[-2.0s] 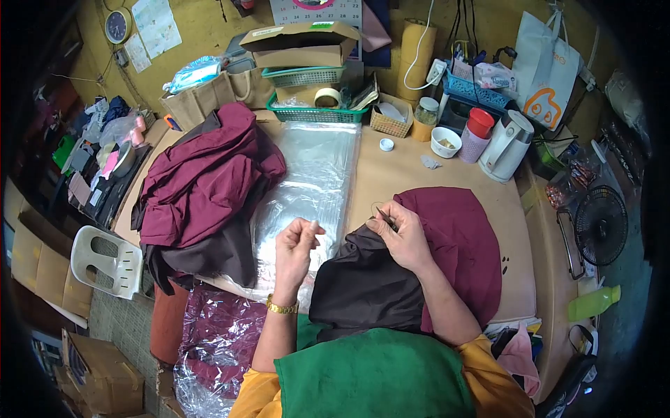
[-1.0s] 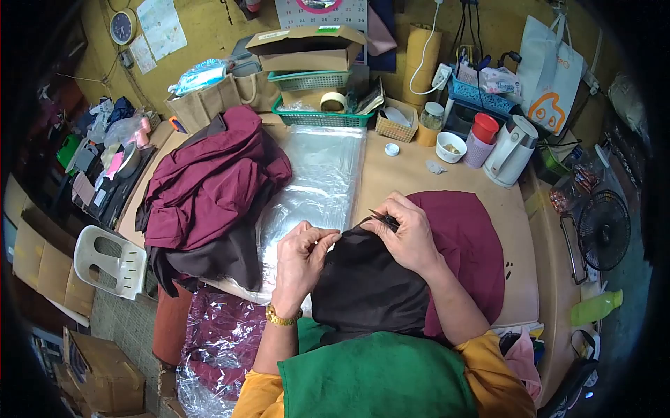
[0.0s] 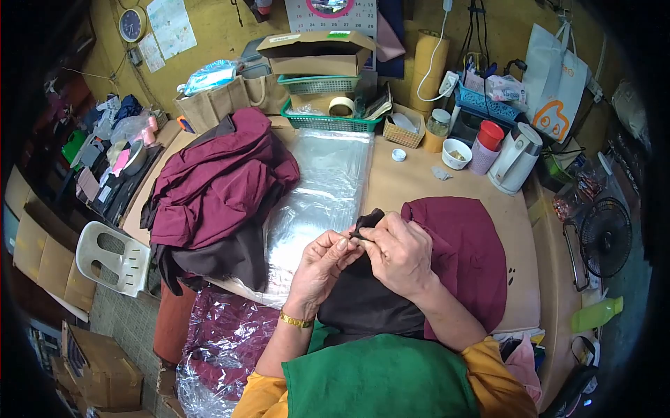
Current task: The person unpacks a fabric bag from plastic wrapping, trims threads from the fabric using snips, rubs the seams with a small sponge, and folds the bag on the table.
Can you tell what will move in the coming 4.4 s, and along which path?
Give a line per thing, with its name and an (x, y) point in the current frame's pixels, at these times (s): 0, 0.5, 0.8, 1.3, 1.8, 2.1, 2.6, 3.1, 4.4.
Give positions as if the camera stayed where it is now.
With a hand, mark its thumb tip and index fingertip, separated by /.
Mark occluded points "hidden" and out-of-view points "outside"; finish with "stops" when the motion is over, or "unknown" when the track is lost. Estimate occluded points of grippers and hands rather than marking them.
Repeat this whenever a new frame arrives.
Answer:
maroon fabric bag with dark lining: (438, 266) (414, 275) (416, 275) (442, 266) (438, 266) (439, 265) (413, 278) (411, 277) (435, 271)
black thread snips: (361, 236) (394, 221) (400, 223) (390, 232) (363, 238) (372, 239) (394, 226) (399, 222) (370, 241)
left hand: (339, 240)/(347, 246) (329, 240)/(313, 200) (344, 240)/(341, 238) (339, 239)/(341, 245) (342, 243)/(343, 248) (347, 244)/(347, 250) (350, 251)/(350, 255) (362, 246)/(349, 215) (341, 237)/(346, 245)
right hand: (366, 242)/(368, 232) (373, 229)/(380, 232) (380, 231)/(386, 231) (375, 237)/(384, 220) (368, 243)/(369, 232) (373, 241)/(376, 226) (370, 235)/(378, 222) (379, 222)/(386, 229) (365, 245)/(371, 234)

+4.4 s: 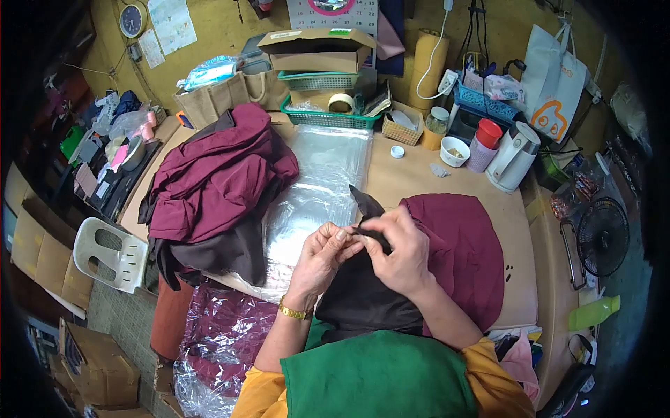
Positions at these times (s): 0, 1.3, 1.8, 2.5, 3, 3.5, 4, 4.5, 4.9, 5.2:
maroon fabric bag with dark lining: (433, 265) (414, 252) (423, 240) (425, 240) (419, 234) (419, 234) (419, 236) (426, 228) (430, 224) (432, 224)
black thread snips: (370, 234) hidden hidden hidden (354, 252) (346, 249) (348, 253) (378, 216) (384, 207) (385, 203)
left hand: (340, 231)/(345, 239) (329, 228)/(329, 240) (346, 250)/(339, 257) (338, 257)/(335, 266) (322, 249)/(332, 255) (327, 251)/(335, 258) (326, 250)/(333, 253) (338, 249)/(340, 260) (349, 244)/(341, 236) (356, 271)/(347, 279)
right hand: (364, 238)/(370, 228) (393, 264)/(391, 242) (370, 248)/(367, 228) (380, 234)/(380, 222) (354, 260)/(355, 245) (352, 252)/(353, 247) (349, 254)/(352, 245) (373, 217)/(380, 212) (381, 206)/(386, 207) (384, 204)/(388, 206)

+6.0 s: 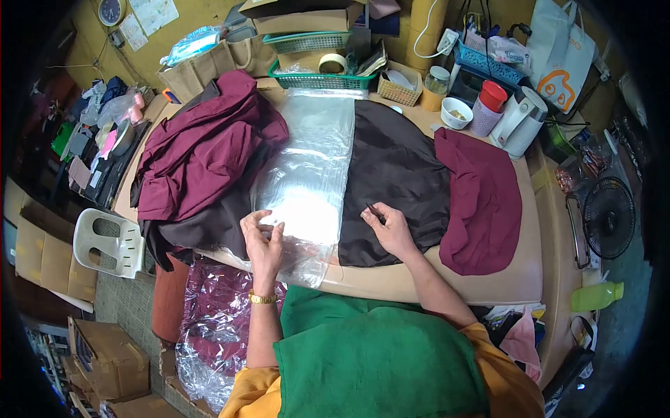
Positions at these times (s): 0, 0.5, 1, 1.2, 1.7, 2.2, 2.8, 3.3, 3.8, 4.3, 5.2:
maroon fabric bag with dark lining: (431, 192) (427, 186) (427, 184) (428, 185) (426, 186) (426, 187) (416, 191) (398, 198) (391, 221) (397, 218) (398, 222)
black thread snips: (376, 213) (380, 238) (380, 233) (378, 239) (355, 235) (349, 233) (380, 227) (390, 232) (394, 196) (458, 170) (403, 204)
left hand: (277, 219)/(274, 215) (343, 239)/(339, 224) (351, 238)/(349, 221) (338, 228)/(343, 230) (321, 223)/(329, 237) (331, 226)/(333, 242) (287, 236)/(276, 217) (240, 222)/(259, 208) (430, 313)/(436, 314) (421, 310)/(437, 310) (368, 256)/(364, 247)
right hand: (364, 213)/(367, 215) (365, 243)/(370, 237) (362, 240)/(371, 241) (361, 245)/(369, 245) (358, 244)/(360, 226) (361, 241)/(358, 231) (375, 232)/(377, 226) (377, 238)/(368, 223) (380, 207)/(379, 188) (447, 167)/(451, 169) (389, 203)/(387, 194)

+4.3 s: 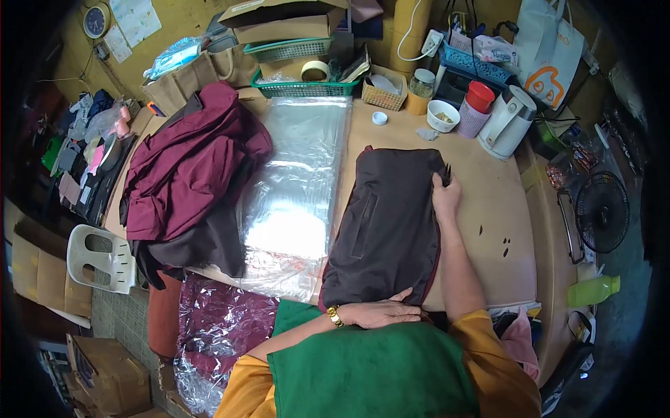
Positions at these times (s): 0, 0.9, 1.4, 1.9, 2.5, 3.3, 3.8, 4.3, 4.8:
maroon fabric bag with dark lining: (385, 228) (385, 236) (391, 230) (392, 225) (391, 228) (382, 230) (363, 235) (404, 146) (374, 226)
black thread snips: (446, 176) (389, 219) (379, 229) (372, 240) (369, 262) (434, 149) stops
left hand: (412, 321)/(430, 319) (356, 270)/(352, 262) (356, 257)/(347, 250) (350, 253)/(344, 258) (348, 245)/(344, 254) (324, 254)/(323, 242) (258, 267)/(255, 219) (210, 202)/(236, 185) (219, 222)/(219, 205)
right hand: (434, 173)/(439, 174) (374, 217)/(371, 209) (367, 227)/(363, 231) (365, 244)/(369, 235) (362, 264)/(375, 253) (424, 179)/(428, 173) (407, 174)/(403, 153) (524, 32)/(478, 4) (443, 230)/(445, 216)

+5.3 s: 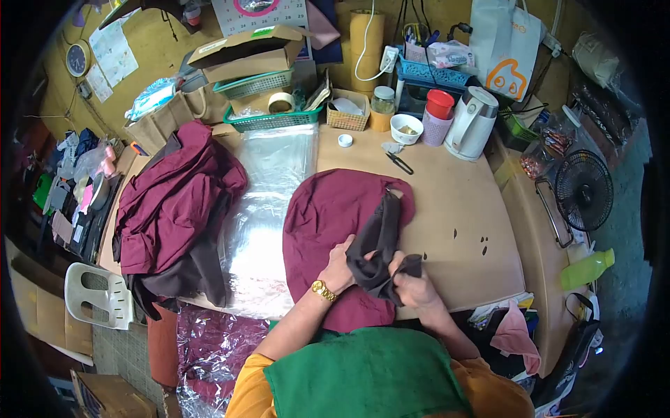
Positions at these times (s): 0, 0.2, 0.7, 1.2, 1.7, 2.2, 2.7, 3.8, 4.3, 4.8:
maroon fabric bag with dark lining: (351, 232) (358, 233) (340, 241) (337, 247) (342, 251) (343, 247) (343, 250) (345, 251) (345, 251) (341, 258)
left hand: (371, 265)/(371, 236) (366, 255)/(376, 240) (329, 235)/(345, 224) (343, 272)/(335, 258) (344, 282)/(337, 263) (341, 287)/(335, 266) (346, 284)/(336, 264) (345, 285)/(334, 266) (344, 284)/(335, 266) (374, 229)/(367, 221)
right hand: (395, 275)/(394, 270) (381, 290)/(384, 283) (394, 282)/(401, 276) (395, 318)/(390, 302) (393, 325)/(390, 305) (373, 214)/(383, 215) (351, 215)/(347, 203) (383, 214)/(388, 216) (404, 195)/(405, 203) (374, 217)/(378, 212)

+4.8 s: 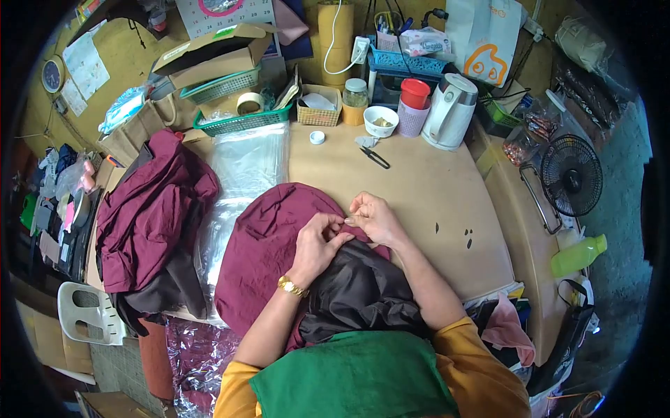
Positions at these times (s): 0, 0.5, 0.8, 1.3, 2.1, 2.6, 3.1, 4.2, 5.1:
maroon fabric bag with dark lining: (316, 263) (315, 264) (309, 265) (304, 267) (308, 274) (302, 272) (294, 273) (295, 273) (307, 267)
black thread snips: (375, 158) (375, 158) (375, 158) (375, 158) (375, 158) (375, 158) (364, 159) (327, 255) (382, 206)
left hand: (348, 231)/(340, 223) (324, 237)/(322, 244) (329, 241)/(325, 240) (326, 260)/(317, 239) (288, 249)/(293, 263) (312, 263)/(306, 264) (286, 256)/(290, 259) (303, 254)/(305, 253) (209, 246)/(217, 241)
right hand: (349, 217)/(352, 212) (350, 219)/(356, 215) (346, 246)/(353, 225) (351, 247)/(356, 229) (347, 246)/(352, 233) (337, 222)/(335, 213) (366, 171)/(367, 157) (330, 262)/(330, 242) (377, 202)/(384, 195)

